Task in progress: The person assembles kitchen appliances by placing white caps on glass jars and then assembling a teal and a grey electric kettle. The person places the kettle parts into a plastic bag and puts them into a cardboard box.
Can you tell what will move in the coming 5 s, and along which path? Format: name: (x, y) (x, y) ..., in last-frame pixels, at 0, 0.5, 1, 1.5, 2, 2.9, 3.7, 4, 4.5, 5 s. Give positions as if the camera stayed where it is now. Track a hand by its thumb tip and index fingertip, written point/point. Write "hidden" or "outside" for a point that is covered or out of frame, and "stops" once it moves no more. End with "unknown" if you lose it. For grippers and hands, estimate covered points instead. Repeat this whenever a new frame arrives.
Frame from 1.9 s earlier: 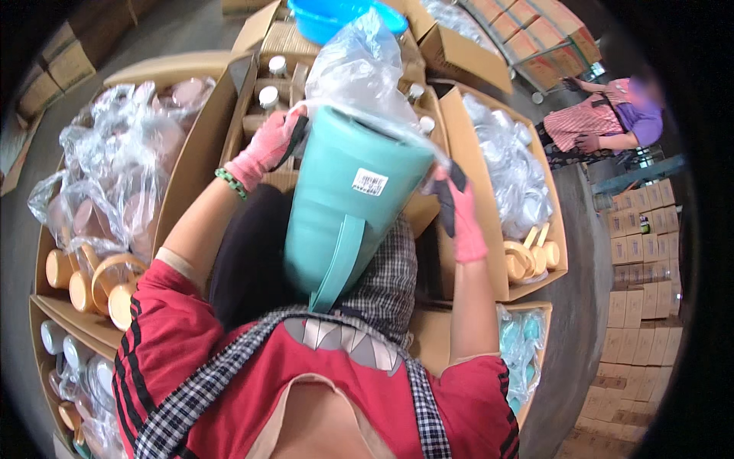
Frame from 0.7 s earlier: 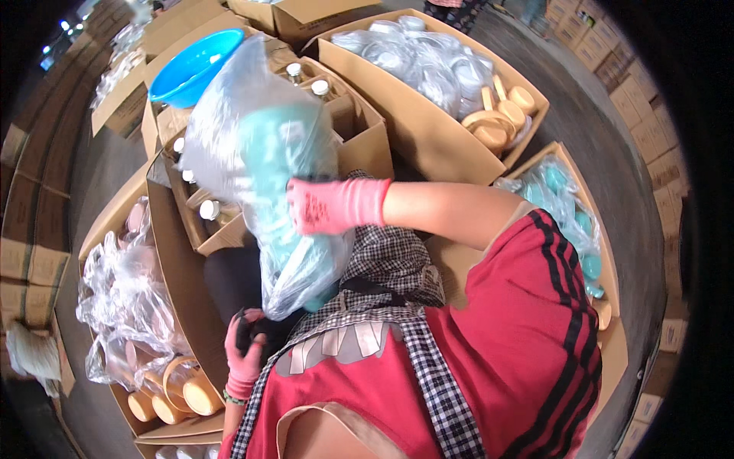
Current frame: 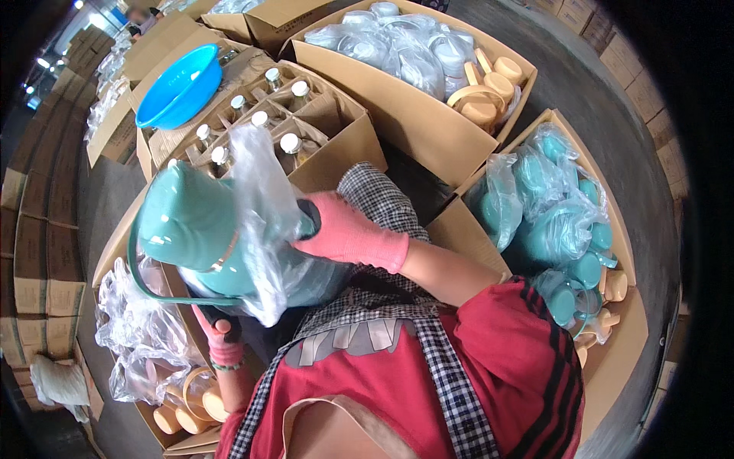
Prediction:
teal kettle: (235, 244) (241, 219) (261, 199) (264, 197) (262, 204) (258, 77) (426, 66) (418, 74) stops
clear plastic bag: (273, 229) (257, 226) (270, 206) (270, 203) (271, 204) (269, 91) (438, 83) (444, 86) hidden hidden
grey kettle: hidden hidden hidden (435, 70) (441, 57) (598, 124) (607, 189) (603, 181) (518, 27) (251, 197)
clear plastic bag: hidden hidden hidden (433, 65) (442, 56) (612, 135) (621, 204) (615, 187) (550, 16) (215, 165)
left hand: (219, 324)/(192, 278) (284, 287)/(209, 240) (249, 232)/(232, 231) (243, 230)/(227, 230) (241, 239)/(223, 229) (190, 29)/(202, 28) (422, 69)/(418, 68) (429, 101)/(416, 86) (366, 174)/(333, 112) (261, 285)/(241, 261)
right hand: (293, 243)/(291, 216) (266, 283)/(240, 222) (406, 69)/(426, 69) (437, 39)/(440, 46) (407, 61)/(411, 65) (636, 176)/(642, 167) (625, 248)/(644, 242) (631, 234)/(639, 226) unknown

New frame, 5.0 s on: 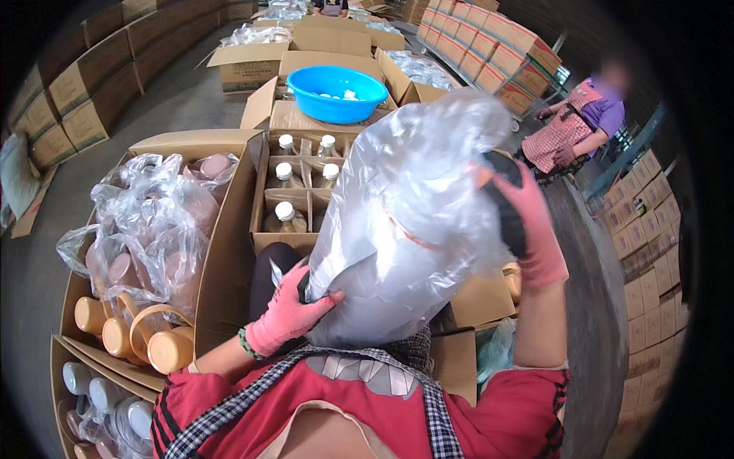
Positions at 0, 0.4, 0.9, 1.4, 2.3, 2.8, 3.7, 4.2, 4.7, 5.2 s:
grey kettle: (396, 235) (394, 258) (403, 255) (414, 298) (422, 290) (408, 280) (319, 263) (335, 260) (340, 268) (346, 265)
clear plastic bag: (413, 201) (381, 269) (361, 277) (345, 311) (364, 304) (334, 298) (279, 317) (289, 330) stops
round grey base cap with black center: hidden hidden hidden hidden hidden hidden (316, 207) (343, 204) (346, 211) (359, 209)
left hand: (337, 295)/(332, 266) (328, 330)/(325, 301) (320, 327)/(309, 293) (343, 316)/(342, 291) (349, 311)/(354, 284) (319, 332)/(314, 290) (279, 318)/(281, 295) (307, 173)/(319, 182) (354, 258)/(341, 207) (322, 180)/(338, 185)
right hand: (483, 174)/(480, 161) (465, 220)/(428, 207) (463, 243)/(442, 229) (533, 245)/(519, 214) (518, 254)/(516, 256) (419, 273)/(415, 244) (346, 345)/(349, 332) (402, 193)/(394, 185) (398, 196)/(382, 206) (403, 231)/(382, 228)

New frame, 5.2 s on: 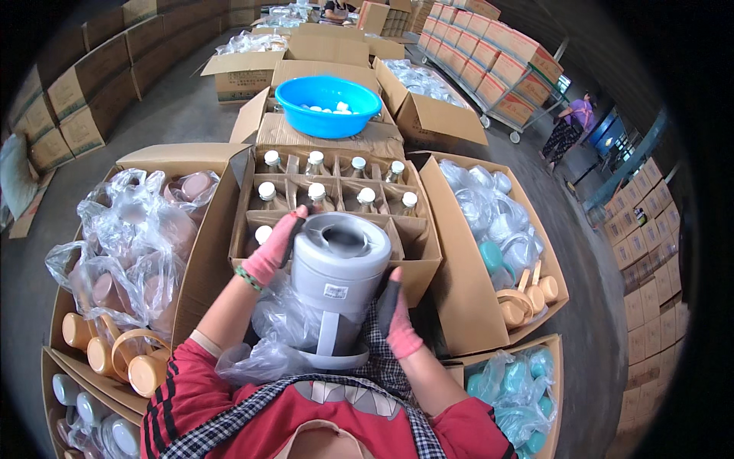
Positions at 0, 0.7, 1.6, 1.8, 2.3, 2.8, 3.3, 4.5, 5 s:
round grey base cap with black center: (343, 239) (332, 229) (356, 205) (358, 207) (266, 212) (262, 195) (259, 196) (257, 230) (241, 252)
silvery glass liner: hidden hidden hidden hidden hidden (389, 250) (392, 233) (338, 206) (336, 247)
left hand: (302, 208)/(322, 212) (300, 215)/(297, 203) (347, 275)/(326, 216) (341, 279)/(322, 218) (252, 226)/(257, 215) (243, 223)/(250, 212) (243, 228)/(249, 210) (272, 211)/(284, 203) (277, 226)/(287, 212)
right hand: (390, 265)/(369, 259) (378, 229)/(367, 222) (355, 254)/(380, 193) (364, 230)/(394, 188) (377, 224)/(388, 216) (376, 249)/(391, 233) (396, 218)/(413, 206) (368, 216)/(371, 199) (356, 263)/(340, 230)

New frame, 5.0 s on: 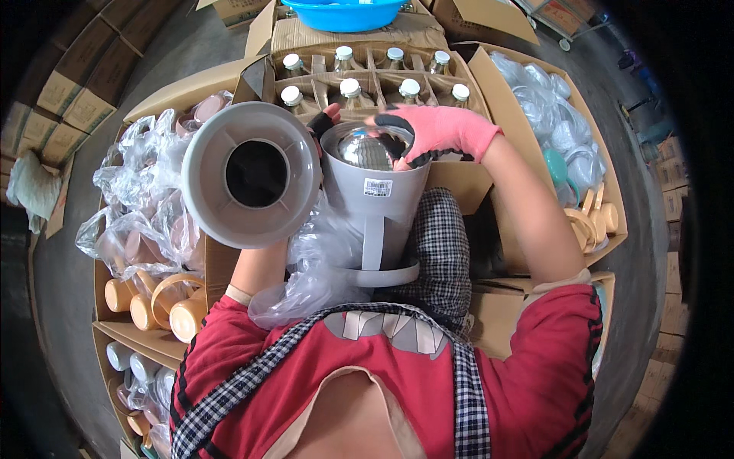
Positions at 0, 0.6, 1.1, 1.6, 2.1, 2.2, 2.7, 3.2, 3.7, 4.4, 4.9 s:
round grey base cap with black center: (252, 174) (254, 178) (359, 61) (373, 125) (375, 123) (369, 125) (366, 128) (368, 126) (362, 128) (389, 138) (378, 136)
left hand: (291, 135)/(302, 116) (292, 137)/(306, 118) (307, 74)/(280, 28) (351, 140)/(333, 111) (353, 137)/(337, 113) (329, 130)/(335, 114) (319, 108)/(341, 110) (316, 98)/(327, 100) (323, 91)/(353, 105) (358, 129)/(344, 120) (334, 109)/(347, 110)
right hand: (400, 167)/(375, 128) (384, 183)/(377, 146) (430, 26)/(389, 34) (415, 94)/(388, 107) (417, 98)/(394, 112) (414, 109)/(399, 120) (413, 119)/(407, 117) (431, 98)/(408, 104) (409, 109)/(402, 108) (419, 112)/(401, 107) (439, 98)/(402, 110)

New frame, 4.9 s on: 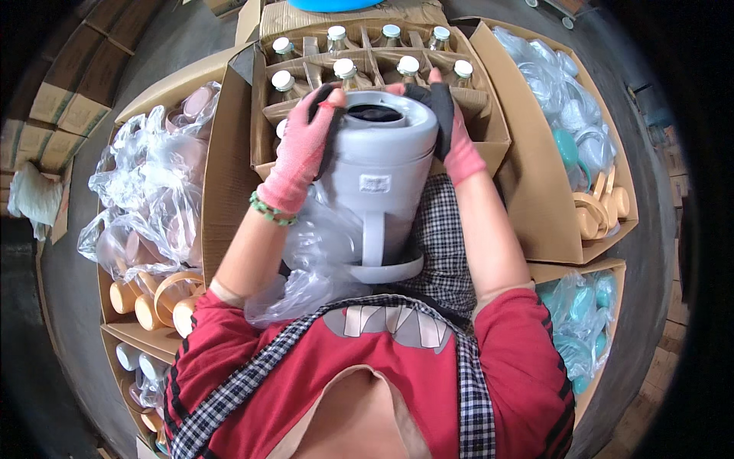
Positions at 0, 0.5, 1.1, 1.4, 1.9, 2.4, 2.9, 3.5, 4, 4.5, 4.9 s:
grey kettle: (374, 193) (369, 198) (378, 203) (367, 198) (365, 194) (364, 200) (360, 193) (376, 184) (363, 190) (388, 185) (371, 192)
round grey base cap with black center: (374, 117) (368, 118) (382, 124) (369, 121) (360, 122) (360, 125) (355, 118) (378, 114) (356, 121) (390, 121) (369, 126)
left hand: (324, 91)/(339, 91) (303, 84)/(338, 90) (396, 119)/(371, 115) (341, 108)/(348, 96) (300, 75)/(349, 91) (295, 70)/(343, 89) (306, 84)/(338, 99) (335, 91)/(347, 97) (302, 99)/(318, 101) (346, 106)/(342, 98) (335, 110)/(335, 101)
right hand: (439, 73)/(400, 88) (435, 87)/(397, 96) (412, 100)/(386, 97) (431, 91)/(398, 103) (401, 97)/(391, 97) (427, 92)/(400, 93) (378, 100)/(369, 95) (432, 78)/(401, 98) (401, 119)/(401, 109) (442, 81)/(416, 94) (421, 83)/(388, 99)

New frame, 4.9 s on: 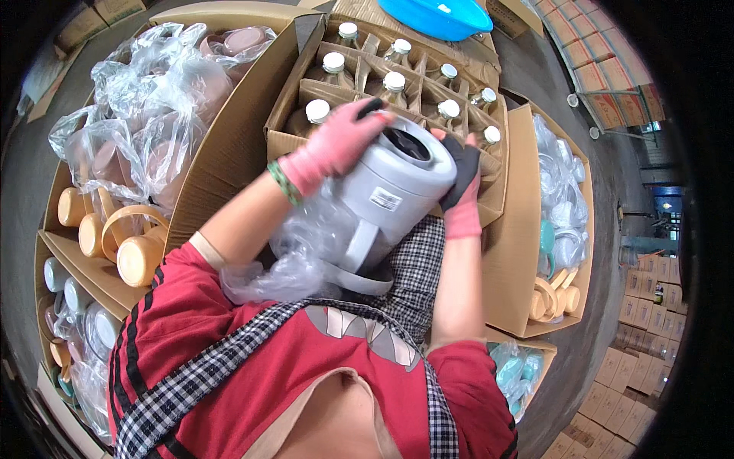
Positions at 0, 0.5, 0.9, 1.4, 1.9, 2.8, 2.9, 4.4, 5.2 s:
grey kettle: (378, 207) (370, 208) (377, 219) (383, 225) (382, 208) (379, 217) (381, 213) (370, 209) (399, 209)
clear plastic bag: (296, 247) (296, 247) (296, 247) (296, 247) (296, 247) outside outside (464, 136) (423, 169)
round grey base cap with black center: (404, 147) (402, 150) (408, 172) (415, 188) (404, 162) (426, 175) (426, 173) (383, 142) hidden
left hand: (384, 117)/(383, 108) (373, 110)/(391, 108) (378, 117)/(396, 124) (388, 132)/(411, 147) (369, 110)/(393, 130) unknown
right hand: (469, 135)/(430, 132) (460, 146)/(435, 145) (447, 160)/(446, 141) (436, 202)/(437, 191) (434, 160)/(437, 170) (363, 281)/(359, 275) (355, 281)/(352, 273) (425, 236)/(431, 216) (368, 233)/(371, 211)

